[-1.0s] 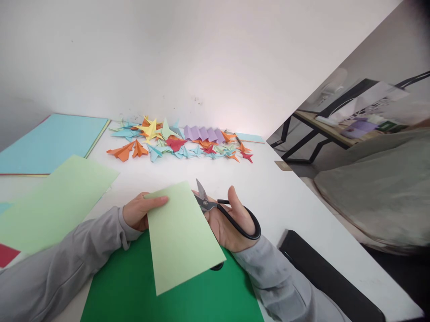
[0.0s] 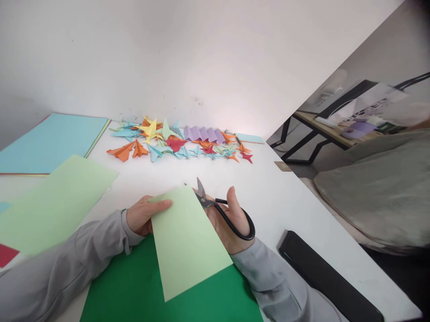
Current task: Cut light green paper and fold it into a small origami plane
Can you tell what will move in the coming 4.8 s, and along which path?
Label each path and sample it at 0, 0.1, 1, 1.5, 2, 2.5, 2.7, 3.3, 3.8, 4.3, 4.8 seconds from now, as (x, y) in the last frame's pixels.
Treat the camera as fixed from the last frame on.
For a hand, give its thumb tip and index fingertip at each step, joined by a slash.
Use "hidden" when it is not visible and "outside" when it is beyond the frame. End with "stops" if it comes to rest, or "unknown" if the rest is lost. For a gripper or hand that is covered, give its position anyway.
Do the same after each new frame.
black-handled scissors: (218, 213) (218, 213) (218, 213) (234, 191) (233, 183) (239, 188) stops
small light green paper rectangle: hidden hidden hidden hidden hidden (209, 231) (209, 232) (182, 230) (181, 207) (176, 196) (168, 178)
larger light green paper rectangle: (187, 240) (187, 240) (186, 238) (187, 236) (188, 237) (187, 233) (183, 228) (157, 228) (80, 201) (73, 195) (73, 195)
left hand: (175, 202)/(176, 209) (175, 202)/(176, 208) (175, 202)/(176, 207) (175, 202)/(176, 206) (176, 212)/(178, 208) (177, 224)/(184, 208) (175, 218)/(174, 202) (148, 217)/(145, 198) (77, 172)/(70, 172) (170, 180)/(168, 172) (156, 175)/(144, 170)
right hand: (227, 185)/(189, 190) (227, 186)/(189, 190) (230, 185)/(195, 190) (219, 186)/(230, 174) (232, 186)/(237, 177) (195, 204)/(201, 212) (195, 203)/(210, 212) (182, 215)/(190, 223) (197, 197)/(197, 207) (183, 182)/(184, 184) (200, 181)/(190, 174)

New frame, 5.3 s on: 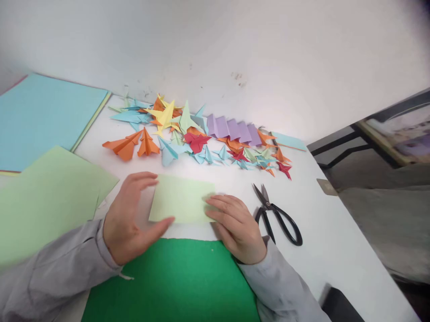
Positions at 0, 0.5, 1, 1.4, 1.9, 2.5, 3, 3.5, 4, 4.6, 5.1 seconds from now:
small light green paper rectangle: (183, 199) (193, 207) (193, 211) (192, 212) (191, 212) (189, 212) (188, 211) (186, 210) (188, 213) stops
left hand: (170, 214)/(159, 184) (165, 212)/(169, 203) (166, 213)/(167, 193) (198, 262)/(198, 231) (193, 265)/(192, 220) (194, 269)/(190, 220) (192, 261)/(190, 219) (191, 259)/(190, 219) (195, 260)/(191, 223) (194, 259)/(195, 224) (194, 259)/(196, 224)
right hand: (216, 219)/(205, 216) (215, 212)/(221, 199) (218, 209)/(227, 194) (216, 210)/(225, 195) (218, 216)/(214, 211) (216, 217)/(212, 211) (216, 216)/(214, 212) (217, 214)/(214, 210) (223, 225)/(221, 215) (223, 227)/(216, 216) (222, 228)/(214, 216)

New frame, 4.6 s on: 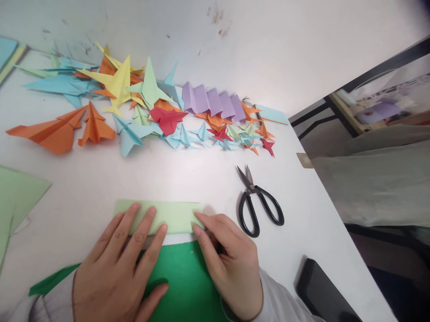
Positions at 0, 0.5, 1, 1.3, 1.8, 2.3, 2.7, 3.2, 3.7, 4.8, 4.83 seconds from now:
left hand: (167, 272)/(168, 228) (168, 272)/(168, 227) (170, 275)/(168, 229) (163, 269)/(168, 228) (170, 275)/(168, 228) (171, 275)/(168, 229) (138, 253)/(150, 226) (131, 256)/(143, 224) (127, 253)/(143, 224) (133, 252)/(148, 224) (133, 252)/(148, 224)
right hand: (201, 227)/(193, 214) (200, 228)/(191, 213) (199, 226)/(191, 210) (194, 232)/(191, 214) (187, 239)/(191, 215) stops

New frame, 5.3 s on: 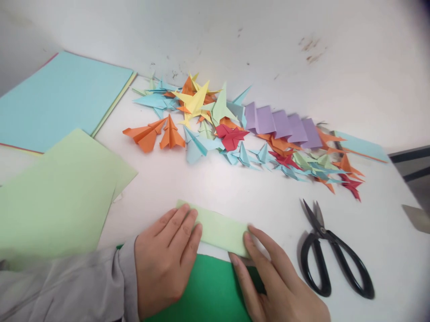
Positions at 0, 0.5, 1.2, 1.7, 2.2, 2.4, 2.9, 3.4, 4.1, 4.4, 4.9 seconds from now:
left hand: (190, 248)/(202, 228) (207, 257)/(215, 226) (209, 262)/(222, 234) (206, 258)/(224, 234) (202, 256)/(222, 232) (200, 255)/(223, 235) (197, 252)/(220, 236) (191, 246)/(215, 235) (193, 249)/(217, 235) (194, 247)/(217, 234) (191, 244)/(216, 234)
right hand: (236, 258)/(244, 234) (238, 254)/(246, 234) (241, 255)/(249, 234) (245, 256)/(248, 236) (242, 254)/(248, 238) (245, 256)/(248, 241) (253, 254)/(248, 240) (254, 254)/(243, 244) (254, 252)/(245, 236) stops

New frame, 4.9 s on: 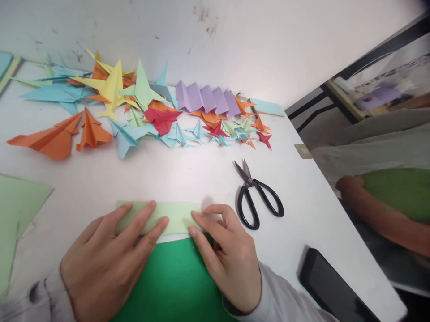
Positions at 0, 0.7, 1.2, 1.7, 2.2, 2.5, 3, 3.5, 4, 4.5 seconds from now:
small light green paper rectangle: (159, 218) (158, 219) (158, 220) (158, 219) (158, 219) (156, 221) (155, 220) (154, 221) (159, 231) (158, 228)
left hand: (143, 243)/(165, 223) (150, 245)/(165, 220) (149, 243)/(157, 223) (151, 247)/(157, 228) (147, 247)/(155, 230) (150, 252)/(156, 230) (173, 282)/(166, 225) (172, 290)/(166, 227) (173, 297)/(173, 233) (170, 298)/(162, 224)
right hand: (197, 227)/(192, 214) (181, 241)/(181, 215) (182, 243)/(181, 216) (183, 242)/(181, 216) (183, 242)/(181, 216) (179, 241)/(181, 215) (177, 242)/(179, 213) (174, 243)/(179, 211) (164, 265)/(178, 214) (149, 288)/(169, 231)

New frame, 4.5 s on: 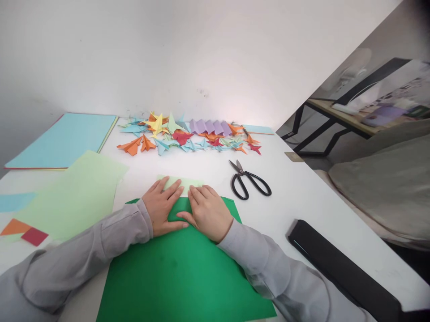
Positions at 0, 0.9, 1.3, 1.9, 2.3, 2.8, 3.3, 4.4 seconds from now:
small light green paper rectangle: (181, 187) (179, 187) (182, 184) (180, 176) (171, 171) (181, 179) (190, 168) (180, 177)
left hand: (188, 226)/(184, 189) (157, 192)/(156, 189) (171, 186)/(169, 189) (178, 182)/(175, 187) (165, 174)/(168, 177) (179, 184)/(181, 186) (155, 167)/(159, 167) (178, 183)/(181, 182)
right hand: (176, 215)/(187, 193) (198, 199)/(204, 203) (193, 194)/(200, 194) (183, 185)/(182, 188) (202, 173)/(200, 179) (185, 185)/(181, 185) (201, 174)/(194, 173) (185, 184)/(178, 182)

